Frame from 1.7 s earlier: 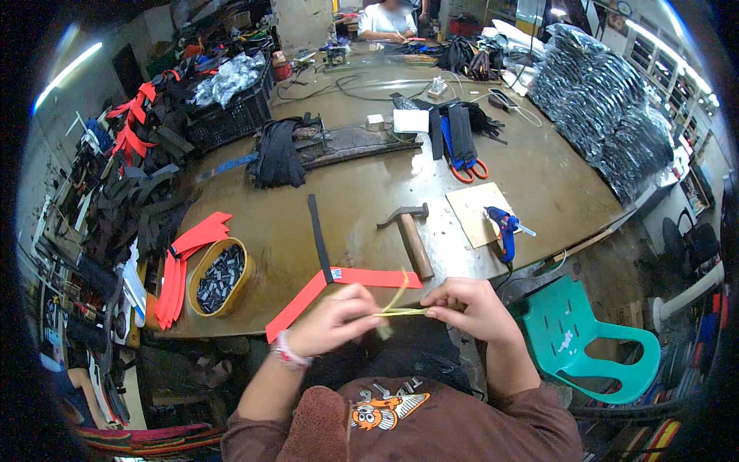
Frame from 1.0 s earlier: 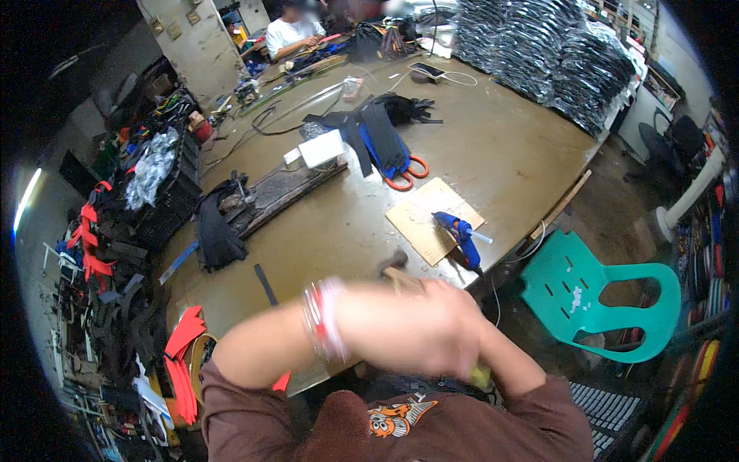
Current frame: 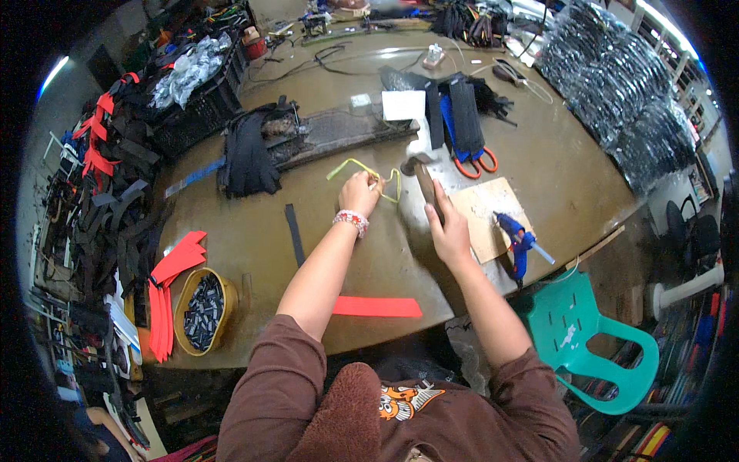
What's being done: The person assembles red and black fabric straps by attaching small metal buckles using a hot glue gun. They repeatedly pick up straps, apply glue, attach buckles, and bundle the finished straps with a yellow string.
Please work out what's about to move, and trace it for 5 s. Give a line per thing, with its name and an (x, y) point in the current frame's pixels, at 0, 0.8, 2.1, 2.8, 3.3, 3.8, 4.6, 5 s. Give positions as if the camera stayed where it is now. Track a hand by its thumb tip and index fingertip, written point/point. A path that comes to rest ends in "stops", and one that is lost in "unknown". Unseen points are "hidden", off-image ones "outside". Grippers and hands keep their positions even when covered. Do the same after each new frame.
yellow string: (376, 178) (354, 191) stops
wooden-handled hammer: (425, 185) (410, 173) (407, 177) (402, 180) (417, 190) stops
stack of red straps with black tails: (162, 281) (162, 281) (179, 260) (168, 274) (218, 225) (327, 300) (346, 310) (358, 319)
left hand: (382, 181)/(375, 180) (311, 264)/(304, 251) (190, 279)/(177, 268) (185, 297)/(182, 282) (216, 258)/(213, 229) (336, 315)/(316, 296) (350, 324)/(335, 303) (363, 324)/(354, 303)
right hand: (428, 207)/(437, 178) (417, 191)/(423, 175) (421, 189)/(425, 185) (419, 187)/(423, 183) (343, 283)/(358, 238) (357, 314)/(370, 282) (366, 324)/(369, 294) (369, 320)/(374, 301)

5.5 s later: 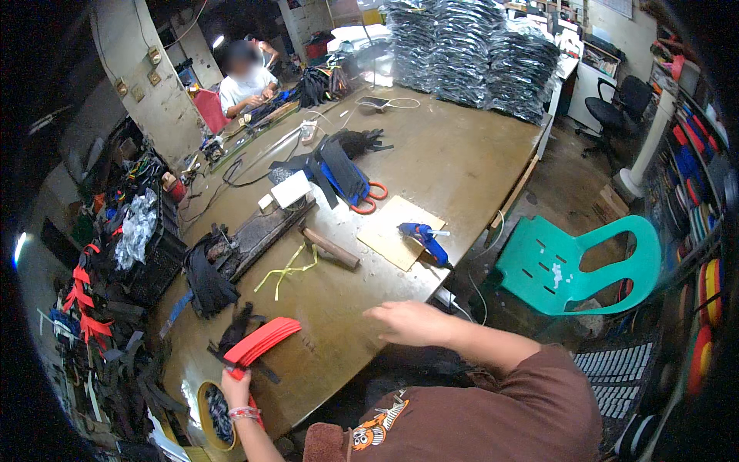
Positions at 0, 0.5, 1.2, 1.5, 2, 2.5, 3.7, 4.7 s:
stack of red straps with black tails: (241, 357) (207, 358) stops
left hand: (247, 371)/(233, 367) (251, 377)/(241, 345) outside outside (409, 417)/(413, 400) (283, 285)/(281, 277) (293, 283)/(294, 277) (297, 281)/(298, 276)
right hand: (384, 338)/(371, 315) (483, 398)/(467, 394) outside outside outside/(304, 461) (316, 233)/(307, 224) (324, 158)/(323, 149) (343, 162)/(361, 141)

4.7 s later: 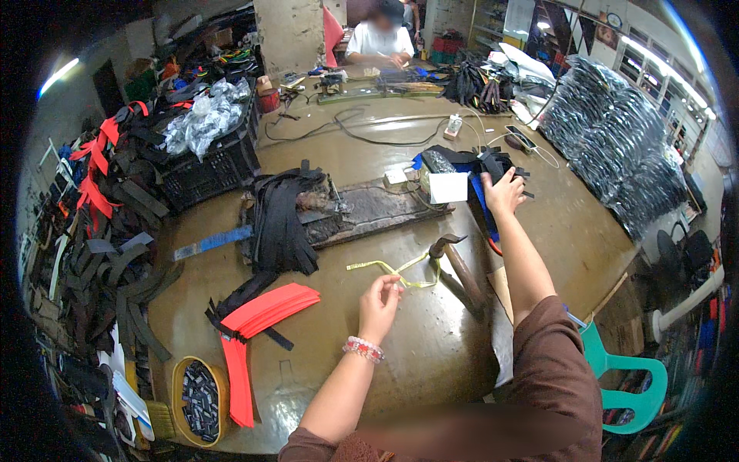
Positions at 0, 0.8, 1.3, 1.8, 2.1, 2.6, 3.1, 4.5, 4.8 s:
right hand: (485, 182)/(511, 173) (482, 205)/(499, 200) (477, 211)/(500, 197) stops

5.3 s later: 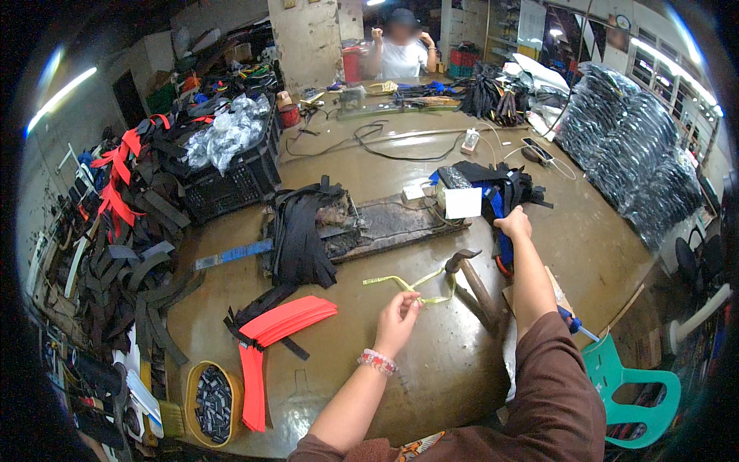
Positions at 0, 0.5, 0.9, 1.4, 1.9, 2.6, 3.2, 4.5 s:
yellow string: (411, 289) (411, 290) (410, 290) (407, 291) (434, 288) stops
stack of red straps with black tails: (253, 336) (253, 336) (253, 336) (253, 336) (253, 336) (253, 336) (253, 336) (228, 321)
stack of blue and black straps: (500, 189) (506, 181) (512, 174) (519, 164) (614, 232) (402, 339) (413, 348) (440, 454)
left hand: (416, 303)/(417, 296) (416, 303)/(417, 296) (416, 303)/(418, 295) (413, 303)/(415, 297) (429, 291)/(421, 261) (384, 379)/(358, 348) unknown

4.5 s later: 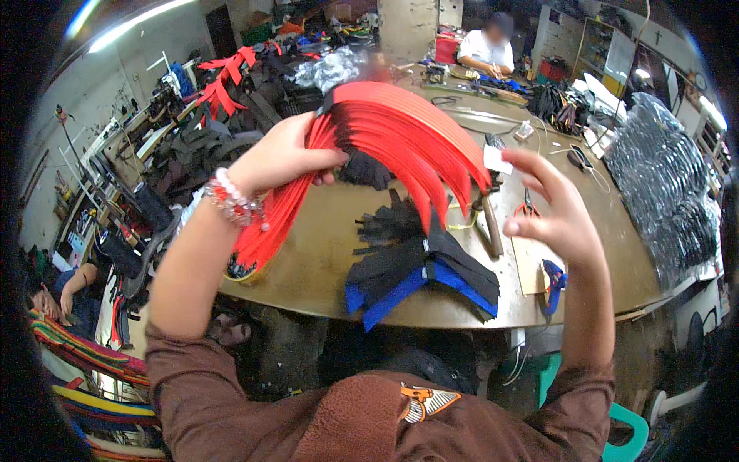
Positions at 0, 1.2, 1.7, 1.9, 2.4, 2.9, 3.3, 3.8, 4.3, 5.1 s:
yellow string: (460, 225) (460, 225) (460, 225) (460, 225) (488, 208) (522, 188) (439, 231) (423, 343) (400, 353) (412, 288)
stack of red straps with black tails: (341, 118) (429, 250) (422, 249) (424, 248) stops
stack of blue and black straps: (423, 256) (426, 272) (420, 271) stops
left hand: (345, 158)/(344, 143) (423, 273)/(405, 235) (396, 205)/(392, 203) (438, 178)/(432, 176) (460, 224)/(456, 224) (519, 164)/(521, 164) (390, 287)/(398, 296) (411, 394)/(407, 390) (385, 358)/(383, 354) (376, 233)/(365, 229)
right hand: (508, 213)/(504, 164) (450, 293)/(471, 247) (445, 292)/(458, 249) (443, 292)/(456, 249) (438, 290)/(452, 249) (439, 289)/(454, 246) (437, 289)/(456, 245) (443, 289)/(474, 241) (393, 364)/(398, 324) (427, 316)/(426, 309)

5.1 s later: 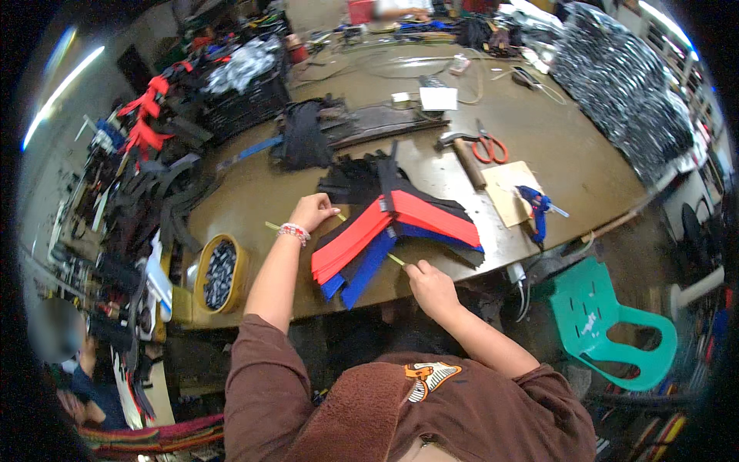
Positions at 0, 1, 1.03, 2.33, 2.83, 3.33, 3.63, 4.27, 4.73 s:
yellow string: (390, 256) (411, 224) (413, 224) (411, 218) (413, 220) (419, 231) (418, 238) (419, 244) (413, 245)
stack of red straps with black tails: (387, 206) (387, 216) (386, 217) (409, 252) (408, 259) (411, 250) (413, 253) (414, 260) (410, 261)
stack of blue and black straps: (390, 232) (397, 235) (396, 236) (394, 223) (414, 227) (409, 222) (412, 224) (409, 232) (406, 233)
left hand: (336, 212)/(324, 212) (387, 251)/(389, 250) (385, 251)/(384, 250) (423, 271)/(424, 282) (384, 259)/(387, 272) (396, 237)/(396, 254) (410, 247)/(406, 238) (403, 269)/(410, 260) (385, 261)/(381, 256)
right hand: (415, 280)/(411, 273) (415, 194)/(419, 199) (416, 198)/(420, 203) (373, 262)/(372, 258) (385, 264)/(388, 258) (415, 251)/(418, 247) (422, 244)/(426, 240) (419, 255)/(425, 256) (419, 252)/(423, 254)

